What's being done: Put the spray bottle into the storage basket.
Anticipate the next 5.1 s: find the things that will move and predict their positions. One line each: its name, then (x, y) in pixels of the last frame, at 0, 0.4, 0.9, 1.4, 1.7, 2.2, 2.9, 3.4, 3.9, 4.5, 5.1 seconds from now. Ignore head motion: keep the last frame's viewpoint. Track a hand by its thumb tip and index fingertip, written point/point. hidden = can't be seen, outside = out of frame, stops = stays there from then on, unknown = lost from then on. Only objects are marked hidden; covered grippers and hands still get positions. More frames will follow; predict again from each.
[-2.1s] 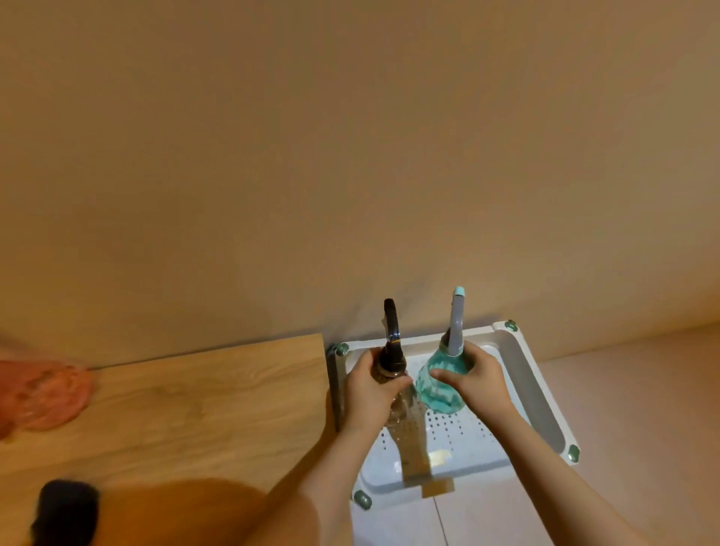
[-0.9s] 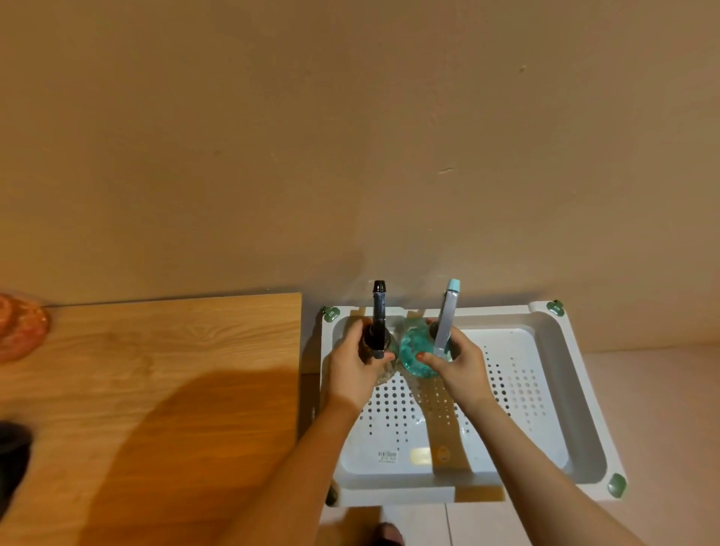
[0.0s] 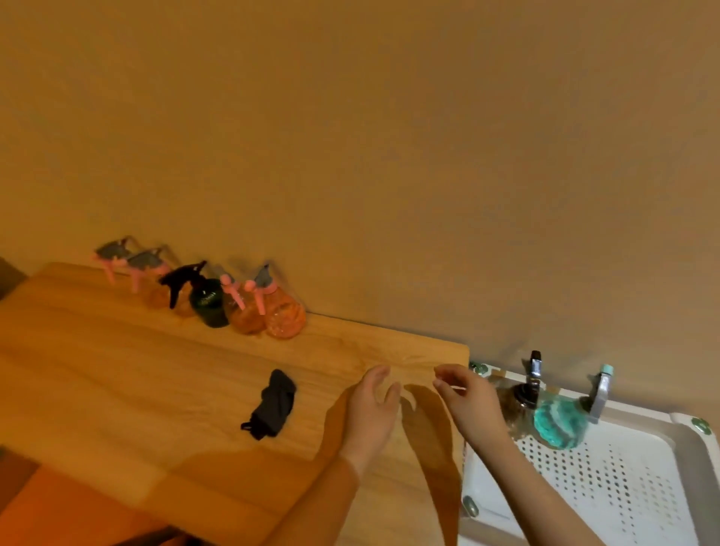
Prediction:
pink spray bottle: (281, 313) (281, 313) (289, 316) (301, 329) (300, 330) (305, 333) (362, 358) (565, 469) (584, 502) (568, 507) (569, 510)
pink spray bottle: (244, 312) (244, 312) (255, 309) (267, 319) (271, 318) (268, 322) (308, 344) (495, 443) (519, 472) (515, 482) (515, 488)
left hand: (397, 383)/(392, 365) (264, 333)/(264, 322) (252, 310)/(224, 292) (263, 324)/(242, 299) (267, 326)/(257, 294) (271, 329)/(252, 299) (319, 357)/(302, 326) (526, 482)/(500, 428) (550, 510)/(527, 463) (547, 510)/(509, 462) (525, 541)/(497, 482)
right hand: (435, 380)/(432, 373) (301, 330)/(304, 322) (273, 314)/(273, 287) (276, 328)/(293, 302) (277, 328)/(290, 305) (279, 333)/(289, 311) (338, 353)/(353, 350) (556, 469)/(577, 450) (578, 505)/(599, 491) (569, 509)/(577, 500) outside/(584, 543)

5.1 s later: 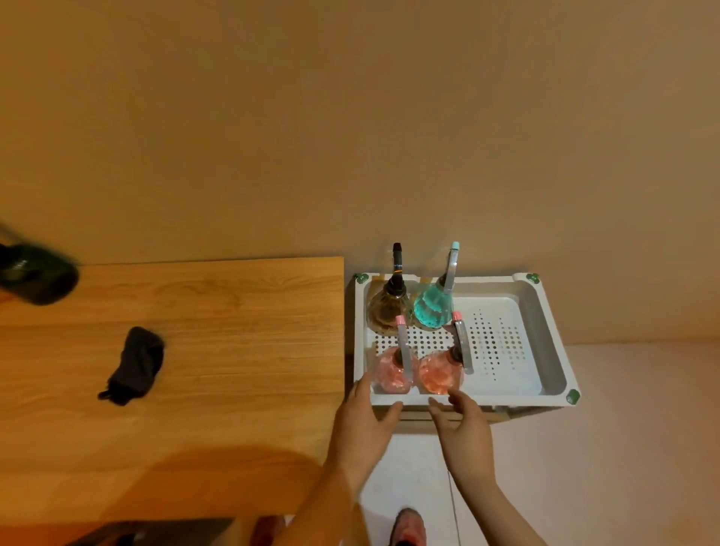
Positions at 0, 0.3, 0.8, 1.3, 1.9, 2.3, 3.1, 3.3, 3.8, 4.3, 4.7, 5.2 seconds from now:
left hand: (399, 401)/(374, 364) (287, 386)/(269, 356) (69, 378)/(61, 354) outside outside outside outside outside outside outside outside outside
right hand: (432, 406)/(446, 387) (315, 378)/(322, 360) (84, 369)/(110, 347) (25, 353)/(50, 331) outside outside outside outside outside outside outside outside

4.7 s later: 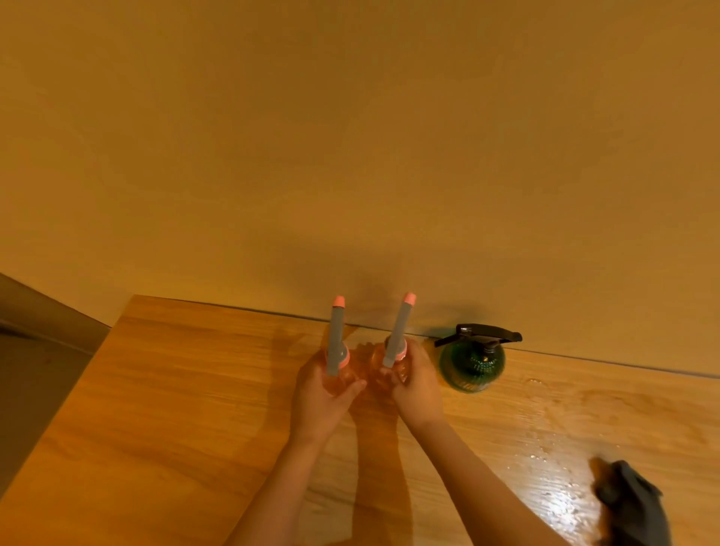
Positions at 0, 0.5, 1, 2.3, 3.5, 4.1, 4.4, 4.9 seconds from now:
pink spray bottle: (390, 362) (475, 437) outside outside outside outside stops
pink spray bottle: (339, 369) (412, 441) outside outside outside outside stops
left hand: (363, 382)/(342, 355) (432, 443)/(424, 417) outside outside outside outside outside (690, 529)/(598, 469)
right hand: (381, 369)/(387, 340) (468, 446)/(465, 418) outside outside outside outside outside outside/(698, 452)

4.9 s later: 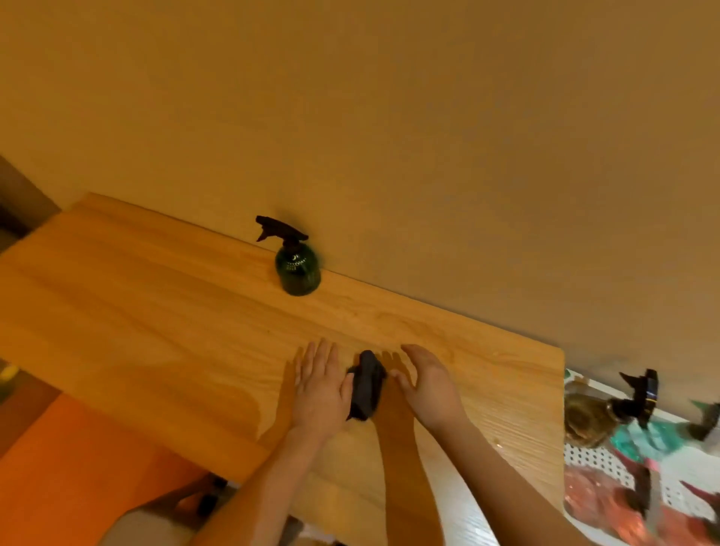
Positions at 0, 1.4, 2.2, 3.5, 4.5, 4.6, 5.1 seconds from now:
dark green spray bottle: (297, 266) (299, 278) (505, 352) outside (699, 456) (708, 458) (706, 462)
left hand: (353, 368)/(334, 341) (299, 366)/(282, 338) (462, 415)/(439, 386) (562, 461)/(536, 424) (554, 459)/(540, 414) (554, 461)/(538, 415) (574, 463)/(559, 412)
right hand: (390, 363)/(401, 337) (284, 295)/(311, 257) (478, 365)/(517, 330) outside (680, 477)/(710, 451) (701, 474)/(714, 451) outside

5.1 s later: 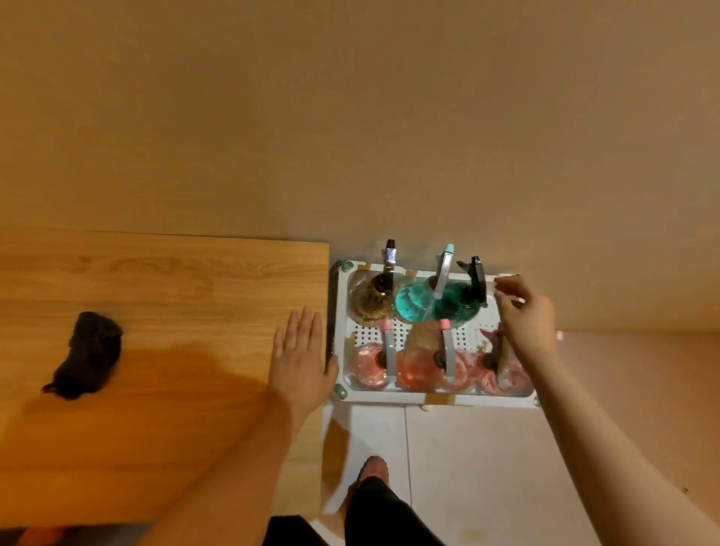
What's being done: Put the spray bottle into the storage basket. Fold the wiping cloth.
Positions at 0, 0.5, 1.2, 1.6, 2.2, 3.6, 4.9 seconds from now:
red and dark gray wiping cloth: (87, 356) (87, 356) (114, 324) (131, 280) (100, 226) (75, 124) outside
left hand: (335, 346)/(315, 305) (152, 339)/(115, 301) (78, 304)/(89, 291) (69, 233)/(73, 223) (61, 132)/(79, 135) outside unknown
right hand: (500, 292)/(494, 280) (210, 311)/(205, 298) (127, 295)/(113, 302) (134, 227)/(123, 223) (47, 136)/(74, 100) outside unknown

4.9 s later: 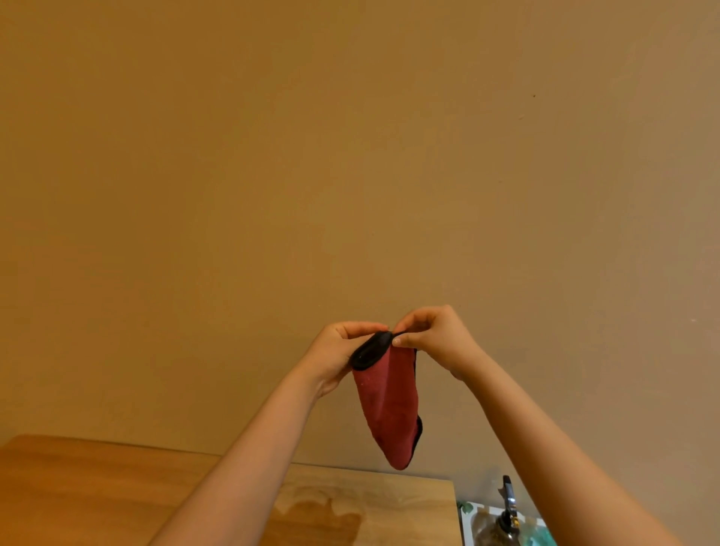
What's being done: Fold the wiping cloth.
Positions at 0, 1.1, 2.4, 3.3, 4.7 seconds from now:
red and dark gray wiping cloth: (389, 396) (392, 405) (403, 369) (404, 384) (414, 359)
left hand: (382, 337)/(389, 332) (369, 338)/(375, 337) (387, 358)/(397, 351) (389, 364)/(394, 356) (402, 351)/(381, 313)
right hand: (394, 344)/(394, 338) (396, 342)/(398, 338) (435, 309)/(430, 314) (425, 344)/(410, 349) (441, 329)/(432, 328)

